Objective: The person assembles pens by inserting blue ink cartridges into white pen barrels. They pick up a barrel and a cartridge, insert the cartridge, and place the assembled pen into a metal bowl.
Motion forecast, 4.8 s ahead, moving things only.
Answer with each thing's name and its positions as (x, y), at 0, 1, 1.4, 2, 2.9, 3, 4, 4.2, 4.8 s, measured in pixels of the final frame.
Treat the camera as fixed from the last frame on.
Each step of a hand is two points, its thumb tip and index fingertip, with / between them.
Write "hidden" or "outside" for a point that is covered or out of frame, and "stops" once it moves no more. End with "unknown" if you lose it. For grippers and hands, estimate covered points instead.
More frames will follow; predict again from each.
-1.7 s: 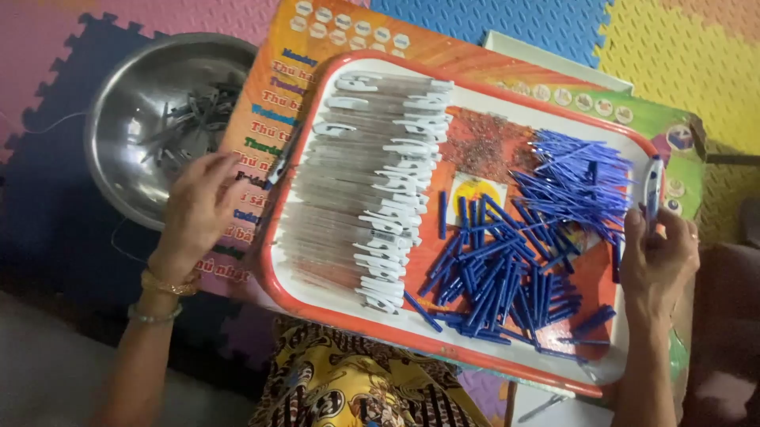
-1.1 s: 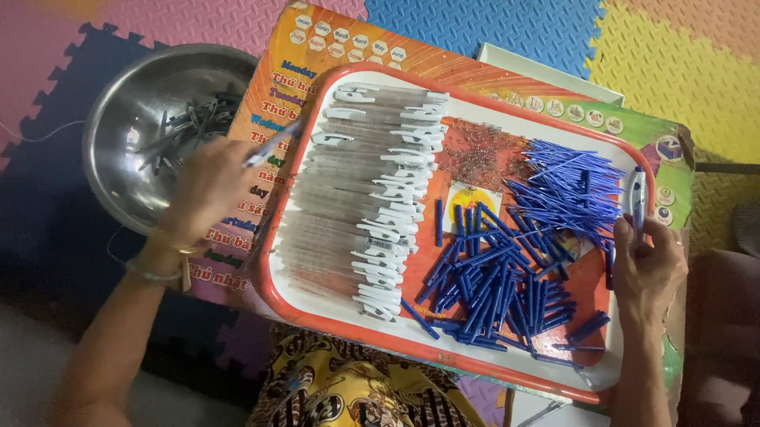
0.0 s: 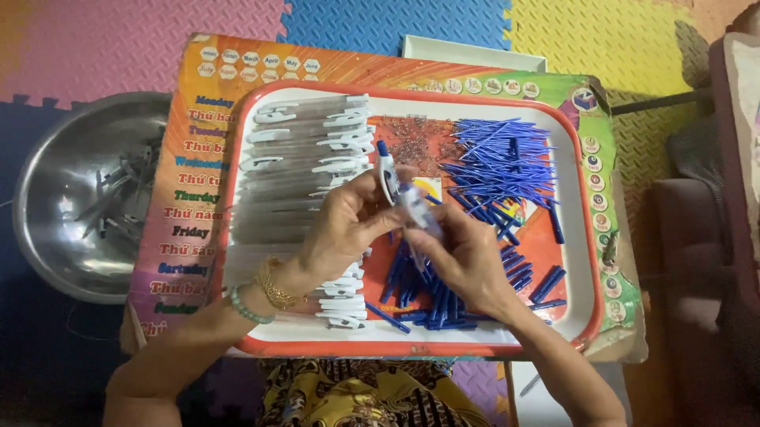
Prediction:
clear pen with white clip and blue button: (422, 222) (524, 220) (455, 308) (485, 183) (530, 170) (561, 142) (605, 142) (599, 143) (590, 142)
clear pen with white clip: (392, 196) (414, 231) (408, 233) (414, 267) (391, 276) (385, 240) (342, 212) (306, 301) (301, 310)
left hand: (410, 210)/(410, 182) (428, 240)/(429, 213) (425, 241)/(423, 220) (423, 278)/(438, 234) (406, 277)/(436, 224) (390, 251)/(419, 205) (365, 202)/(353, 208) (306, 306)/(318, 297) (253, 312)/(269, 291)
right hand: (411, 237)/(422, 228) (434, 219)/(447, 214) (422, 251)/(421, 252) (451, 208)/(449, 218) (494, 193)/(481, 192) (517, 163)/(502, 173) (560, 151)/(548, 167) (560, 146)/(544, 164) (559, 146)/(547, 150)

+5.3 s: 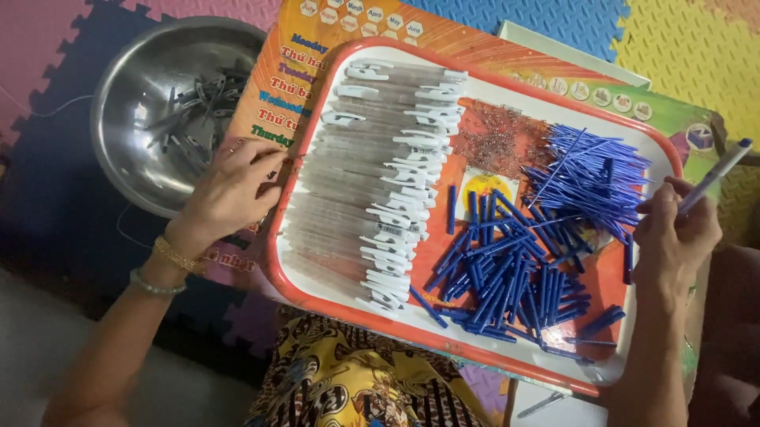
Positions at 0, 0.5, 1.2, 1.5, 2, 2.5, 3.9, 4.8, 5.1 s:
clear pen with white clip and blue button: (703, 187) (719, 203) (569, 184) (568, 182) (585, 247) (588, 250) outside (725, 277) (658, 285)
clear pen with white clip: (278, 170) (230, 119) (406, 212) (429, 220) (449, 233) (458, 238) (431, 281) (501, 272) (533, 219)
left hand: (278, 184)/(287, 157) (249, 156)/(228, 113) (413, 222)/(425, 211) (437, 222)/(450, 205) (456, 242)/(468, 219) (472, 254)/(484, 220) (453, 289)/(486, 241) (515, 277)/(534, 262) (536, 217)/(543, 217)
right hand: (669, 190)/(662, 184) (677, 200)/(648, 197) (572, 186)/(571, 166) (575, 187)/(582, 173) (504, 238)/(512, 229) (493, 232)/(501, 226) (725, 228)/(703, 259) (693, 271)/(666, 274) (617, 284)/(615, 296)

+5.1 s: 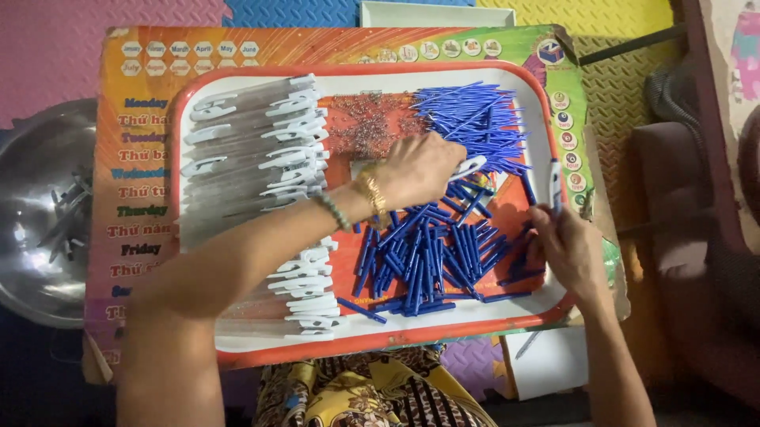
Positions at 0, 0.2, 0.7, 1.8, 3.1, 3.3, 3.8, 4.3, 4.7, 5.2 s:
clear pen with white clip and blue button: (556, 199) (556, 202) (557, 205) (558, 195) (561, 196) (560, 193) (558, 195) (603, 202) (519, 231) (469, 234)
clear pen with white clip: (439, 180) (423, 149) (348, 85) (231, 312) (259, 316) (259, 316) (259, 316) (259, 316) hidden hidden
clear pen with white clip: hidden hidden hidden hidden hidden (191, 374) (149, 330) (105, 286) (254, 226) (352, 237)
left hand: (437, 179)/(445, 176) (416, 152)/(422, 157) (369, 116)/(353, 120) (244, 318)/(216, 303) (164, 201)/(169, 182) (159, 254)/(159, 228) (213, 354)/(141, 291) (121, 286)/(111, 282) (268, 256)/(288, 235) (366, 249)/(376, 219)
right hand: (522, 213)/(529, 222) (536, 213)/(537, 215) (539, 216)/(535, 212) (538, 213)/(532, 212) (541, 213)/(541, 210) (540, 212)/(539, 207) (538, 213)/(539, 208) (584, 209)/(551, 221) (482, 237)/(469, 230) (387, 234)/(403, 225)

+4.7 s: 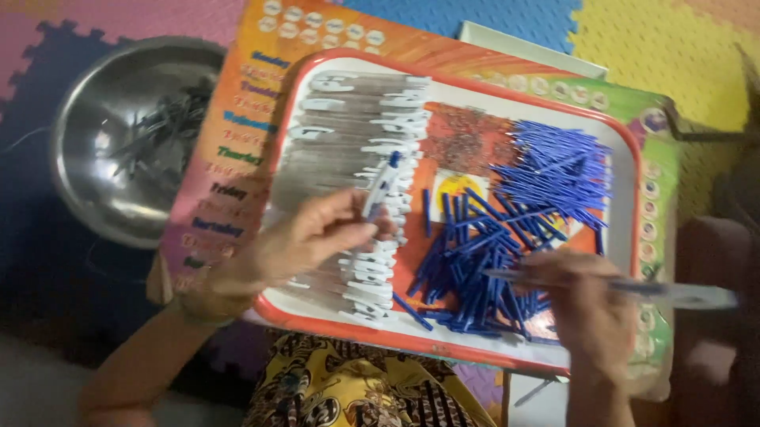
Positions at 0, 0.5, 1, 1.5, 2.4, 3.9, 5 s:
clear pen with white clip and blue button: (617, 286) (567, 274) (570, 272) (533, 328) (652, 238) (678, 194) (662, 189)
clear pen with white clip: (373, 204) (443, 241) (448, 243) (447, 246) (417, 293) (465, 127) (328, 264)
left hand: (365, 235)/(387, 221) (447, 257)/(461, 231) (453, 256)/(465, 230) (454, 254)/(467, 231) (429, 302)/(474, 245) (473, 142)/(463, 133) (331, 271)/(319, 259)
right hand: (572, 280)/(562, 270) (481, 249)/(499, 245) (483, 241)/(497, 243) (477, 267)/(475, 265) (600, 242)/(580, 268) (630, 192)/(610, 204) (632, 195)/(621, 192)

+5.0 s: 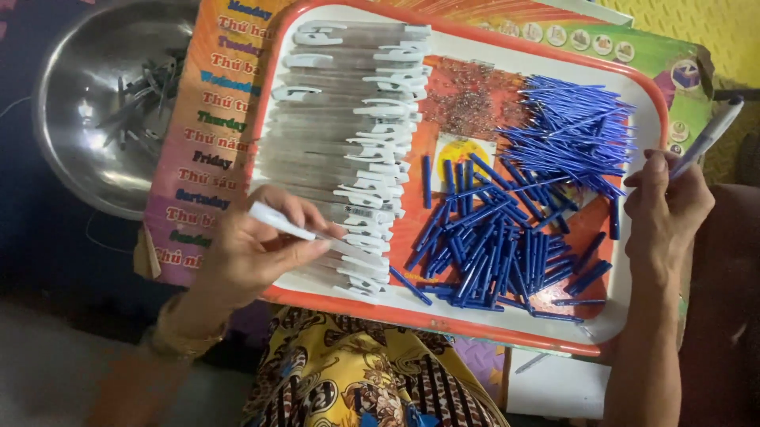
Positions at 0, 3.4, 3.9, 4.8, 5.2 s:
clear pen with white clip and blue button: (695, 148) hidden hidden (729, 206) (740, 197)
bunch of white and blue pens: hidden (24, 131) (190, 109) (189, 140) (189, 140)
clear pen with white clip: hidden hidden hidden (170, 128) (58, 89)
left hand: (321, 245)/(307, 231) (98, 170)/(81, 155) (219, 152)/(177, 106) (171, 123)/(170, 137) (90, 98)/(68, 81)

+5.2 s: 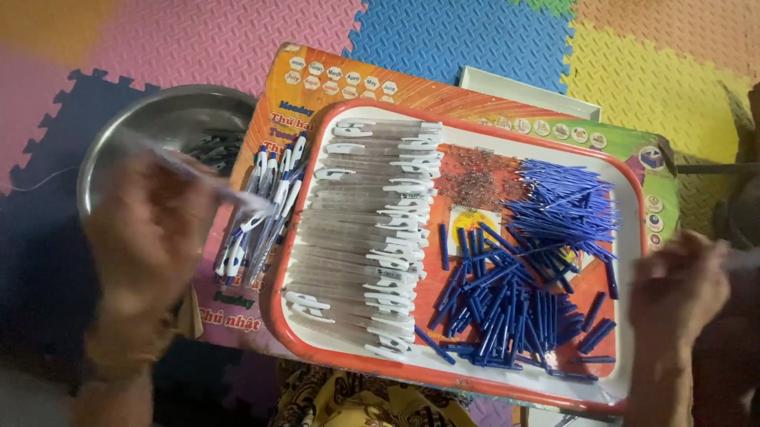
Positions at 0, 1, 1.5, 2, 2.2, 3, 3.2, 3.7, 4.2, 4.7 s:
clear pen with white clip and blue button: (727, 259) (558, 220) (561, 273) (562, 303) (481, 369) (657, 212) (613, 231) (585, 207) (603, 202) (673, 203)
clear pen with white clip: (196, 176) (439, 274) (441, 277) (444, 279) (442, 275) (419, 329) (404, 325) (414, 284) (421, 181) (448, 179)
left hand: (217, 182)/(203, 170) (452, 292)/(463, 260) (459, 294)/(465, 263) (460, 290)/(465, 259) (460, 283)/(463, 259) (435, 337)/(470, 276) (417, 327)/(453, 267) (422, 296)/(452, 244) (432, 183)/(441, 188) (458, 199)/(465, 192)
right hand: (698, 237)/(677, 237) (531, 236)/(487, 237) (474, 268)/(491, 263) (460, 278)/(477, 277) (450, 292)/(453, 297) (621, 216)/(587, 230) (573, 244)/(553, 258) (545, 228)/(528, 237) (567, 200)/(551, 199) (619, 204)/(600, 208)

